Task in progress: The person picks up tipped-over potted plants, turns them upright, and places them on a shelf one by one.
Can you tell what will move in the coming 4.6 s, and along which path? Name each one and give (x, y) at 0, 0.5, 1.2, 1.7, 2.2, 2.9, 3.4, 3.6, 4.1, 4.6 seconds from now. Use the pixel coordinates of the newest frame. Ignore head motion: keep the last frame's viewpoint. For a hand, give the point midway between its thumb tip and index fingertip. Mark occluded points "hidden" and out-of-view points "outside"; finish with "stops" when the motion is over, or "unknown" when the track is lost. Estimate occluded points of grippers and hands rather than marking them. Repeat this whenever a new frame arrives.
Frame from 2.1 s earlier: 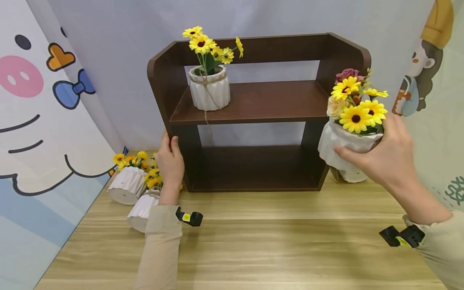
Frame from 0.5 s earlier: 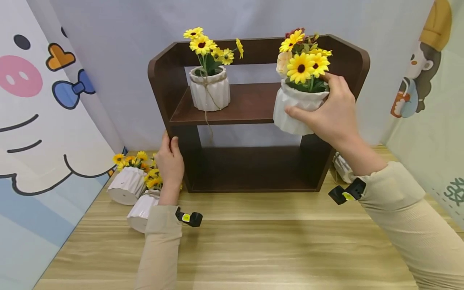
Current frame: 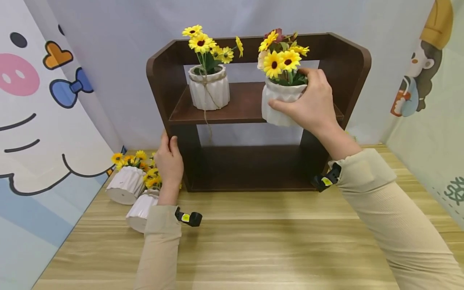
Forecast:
white pot with sunflowers and a dark red rose: (283, 82) (269, 77) (257, 72) stops
right hand: (279, 89) (265, 84) (254, 78) (253, 76) (257, 77) (270, 94) (291, 103) (302, 107) (338, 121) (345, 134)

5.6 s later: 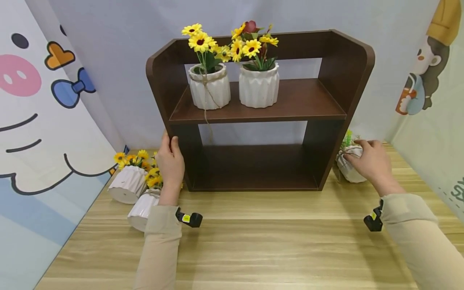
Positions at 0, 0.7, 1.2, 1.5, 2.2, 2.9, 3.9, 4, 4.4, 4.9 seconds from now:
white pot with purple and peach roses: (350, 157) (350, 158) (350, 159) (351, 157) (361, 153) (363, 154) (367, 164) stops
right hand: (340, 148) (334, 148) (337, 154) (339, 154) (351, 156) (354, 161) (358, 174) (358, 175) (361, 168) (356, 164)

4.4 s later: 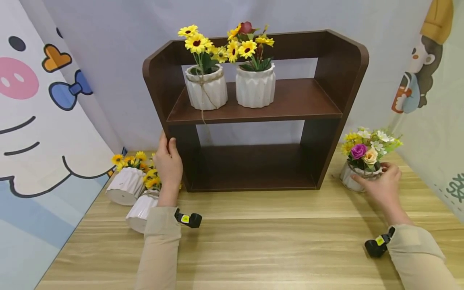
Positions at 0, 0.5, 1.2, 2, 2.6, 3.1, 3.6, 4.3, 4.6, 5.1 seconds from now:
white pot with purple and peach roses: (364, 163) (364, 162) (369, 160) (381, 143) (383, 131) (378, 117) (361, 104) (326, 82) (318, 75) (308, 68)
right hand: (357, 167) (353, 163) (358, 159) (370, 146) (370, 132) (363, 122) (346, 111) (317, 94) (313, 87) (305, 78)

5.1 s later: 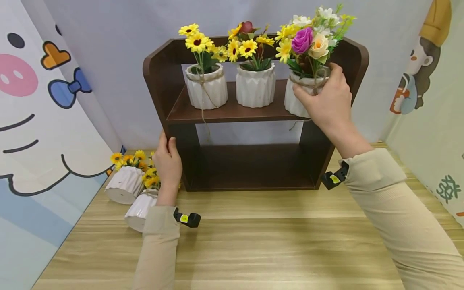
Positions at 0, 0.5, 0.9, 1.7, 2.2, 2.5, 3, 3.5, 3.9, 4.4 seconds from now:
white pot with many small yellow sunflowers: (146, 200) (146, 200) (146, 200) (146, 200) (146, 200) (146, 200) (146, 200) (146, 200) (146, 200) (163, 199)
left hand: (171, 132) (171, 132) (171, 133) (171, 132) (173, 133) (166, 136) (164, 153) (161, 171) (154, 186) (159, 193)
right hand: (305, 78) (299, 74) (298, 72) (321, 95) (335, 116) (331, 119) (328, 120) stops

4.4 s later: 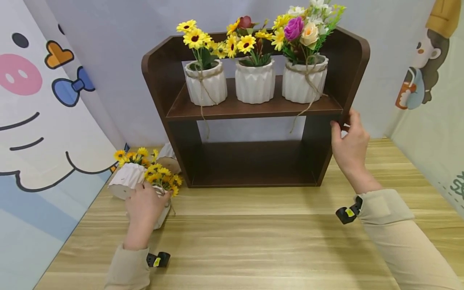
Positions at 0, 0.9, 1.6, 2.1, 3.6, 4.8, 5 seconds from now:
white pot with many small yellow sunflowers: (157, 195) (157, 194) (156, 193) (150, 189) (144, 190) (147, 188) (148, 190)
left hand: (161, 190) (159, 192) (154, 189) (148, 187) (146, 192) (151, 191) (154, 193)

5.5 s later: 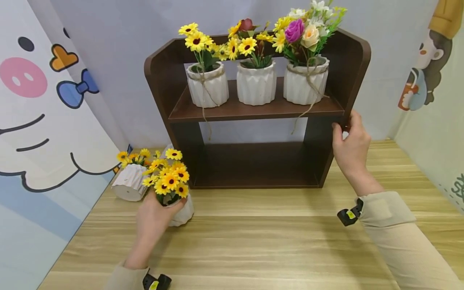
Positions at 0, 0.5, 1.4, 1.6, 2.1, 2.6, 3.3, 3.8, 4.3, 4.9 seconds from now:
white pot with many small yellow sunflowers: (171, 191) (195, 189) (225, 171) (229, 167) (243, 165) (255, 162) (272, 155) (280, 153) (288, 150) (294, 149)
left hand: (175, 195) (196, 195) (223, 174) (226, 170) (238, 168) (250, 163) (265, 156) (272, 153) (279, 151) (284, 149)

